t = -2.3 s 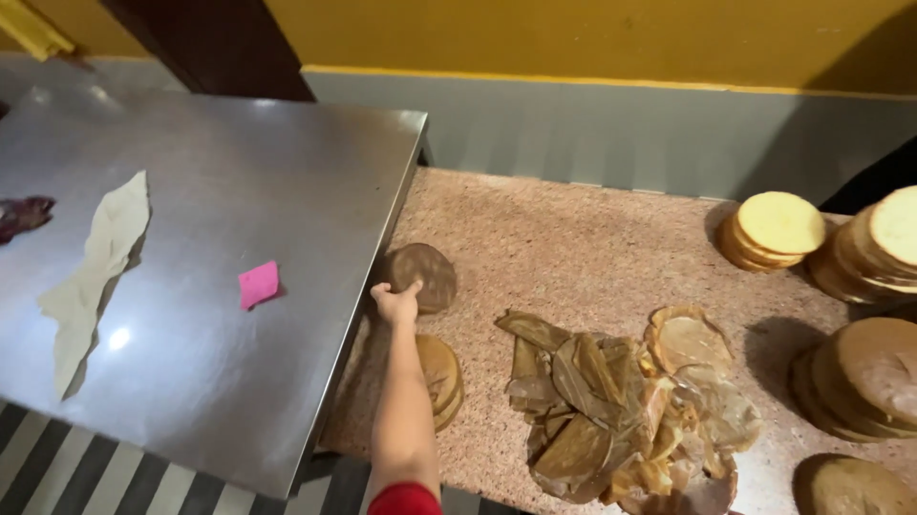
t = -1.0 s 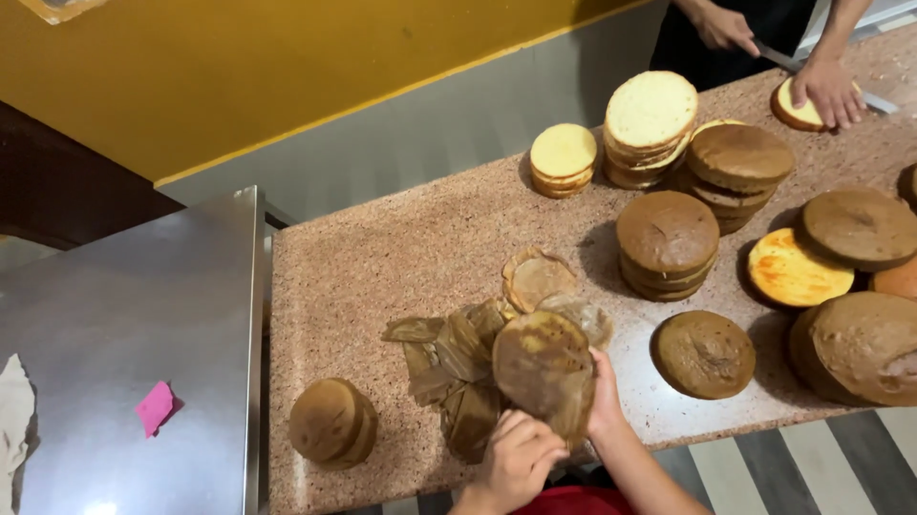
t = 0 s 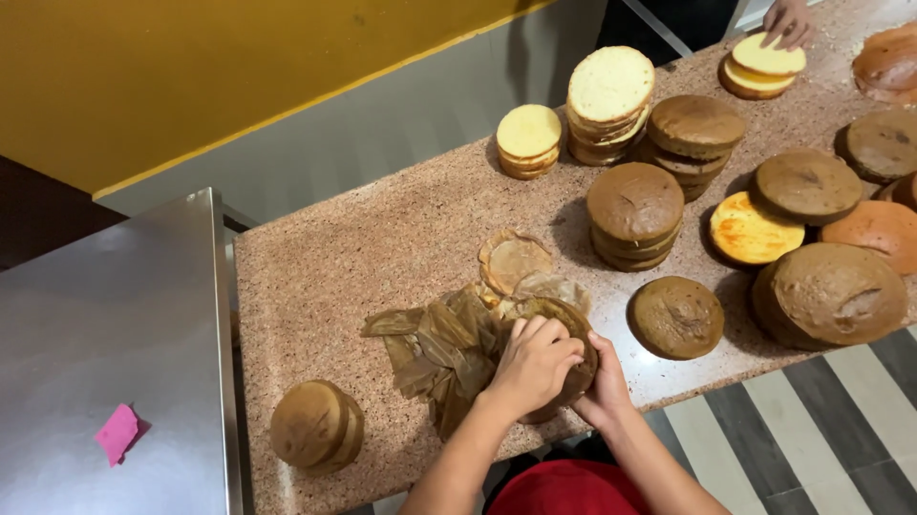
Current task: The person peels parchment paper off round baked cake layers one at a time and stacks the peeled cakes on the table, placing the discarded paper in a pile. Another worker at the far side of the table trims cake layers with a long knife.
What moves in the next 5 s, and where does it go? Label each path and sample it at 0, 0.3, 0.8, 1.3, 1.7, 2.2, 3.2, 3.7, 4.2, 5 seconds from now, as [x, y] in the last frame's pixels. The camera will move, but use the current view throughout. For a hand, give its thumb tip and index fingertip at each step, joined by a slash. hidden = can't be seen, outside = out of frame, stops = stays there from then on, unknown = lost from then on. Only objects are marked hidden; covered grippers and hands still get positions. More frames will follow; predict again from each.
round brown cake layer: [552, 355] [566, 336] [548, 342] [568, 319] [632, 293] [678, 286] [672, 300] stops
round brown cake layer: [308, 422] [308, 422] [308, 422] [308, 422] [308, 422] [314, 405] [520, 326] [512, 351] [543, 336] [546, 357]
brown parchment liner: [562, 369] [559, 346] [539, 361] [554, 418] [428, 363] hidden hidden hidden hidden hidden
brown parchment liner: hidden hidden hidden hidden hidden hidden [497, 319] [467, 346] [303, 360] [415, 342]
left hand: [578, 359]/[579, 353] [464, 331]/[464, 330] [512, 339]/[498, 327] [505, 414]/[499, 419] [400, 375]/[393, 361] [280, 403]/[293, 392] [529, 360]/[522, 352] [438, 366]/[434, 363] [300, 374]/[300, 385] [495, 347]/[488, 333]
right hand: [593, 334]/[560, 333] [619, 324]/[577, 315] [601, 332]/[563, 318] [614, 316]/[578, 303] [695, 289]/[652, 268] [651, 318]/[670, 301] [546, 327]/[526, 327] [546, 337]/[508, 333] [578, 326]/[536, 322] [585, 342]/[552, 340]

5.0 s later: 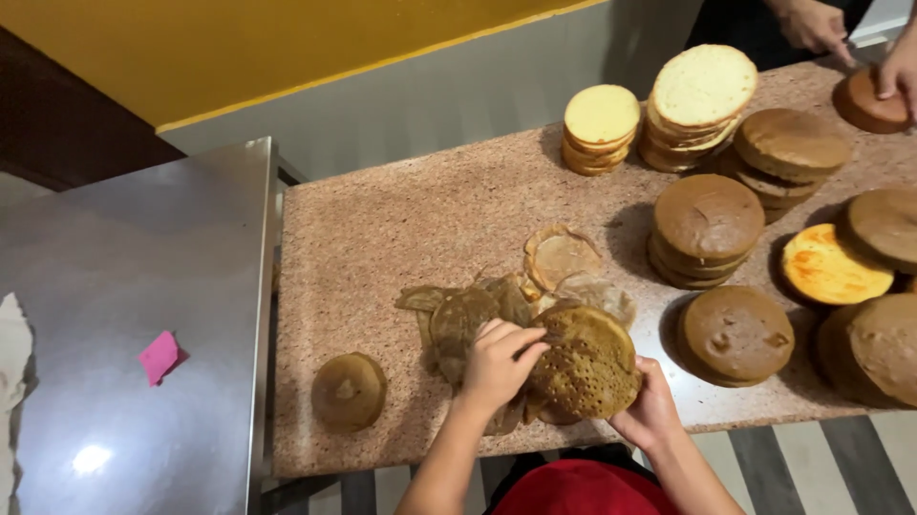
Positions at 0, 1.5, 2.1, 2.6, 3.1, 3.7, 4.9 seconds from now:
round brown cake layer: [583, 362] [640, 333] [744, 303] [730, 324] stops
round brown cake layer: [348, 391] [348, 391] [339, 377] [451, 354] [546, 360] [604, 345] [830, 315]
brown parchment liner: hidden hidden hidden [473, 341] [532, 344] [408, 303] [408, 303]
left hand: [542, 344]/[538, 329] [475, 350]/[471, 337] [349, 377]/[328, 378] [496, 381]/[473, 353] [475, 341]/[482, 341] [551, 383]/[549, 358] [516, 362]/[512, 359]
right hand: [633, 356]/[596, 347] [704, 342]/[666, 322] [711, 328]/[735, 313] [501, 326]/[467, 337] [588, 358]/[554, 344] [661, 352]/[610, 335] [757, 351]/[829, 325]

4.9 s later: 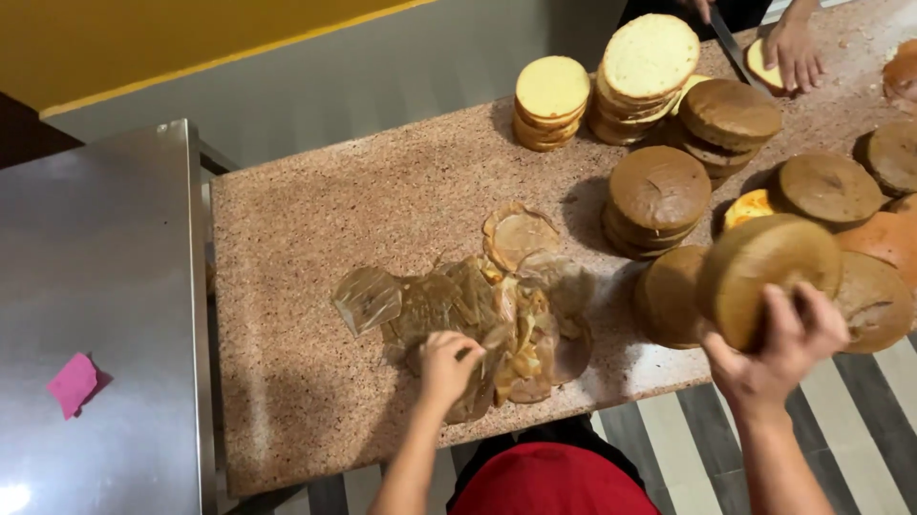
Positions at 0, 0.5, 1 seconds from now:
round brown cake layer: [769, 279] [713, 293] [713, 293]
pile of used parchment paper: [477, 326] [477, 326] [424, 304]
left hand: [483, 350]/[478, 347] [400, 308]/[364, 285] [431, 322]/[440, 307]
right hand: [709, 319]/[772, 289] [570, 347]/[607, 309] [420, 298]/[454, 281]

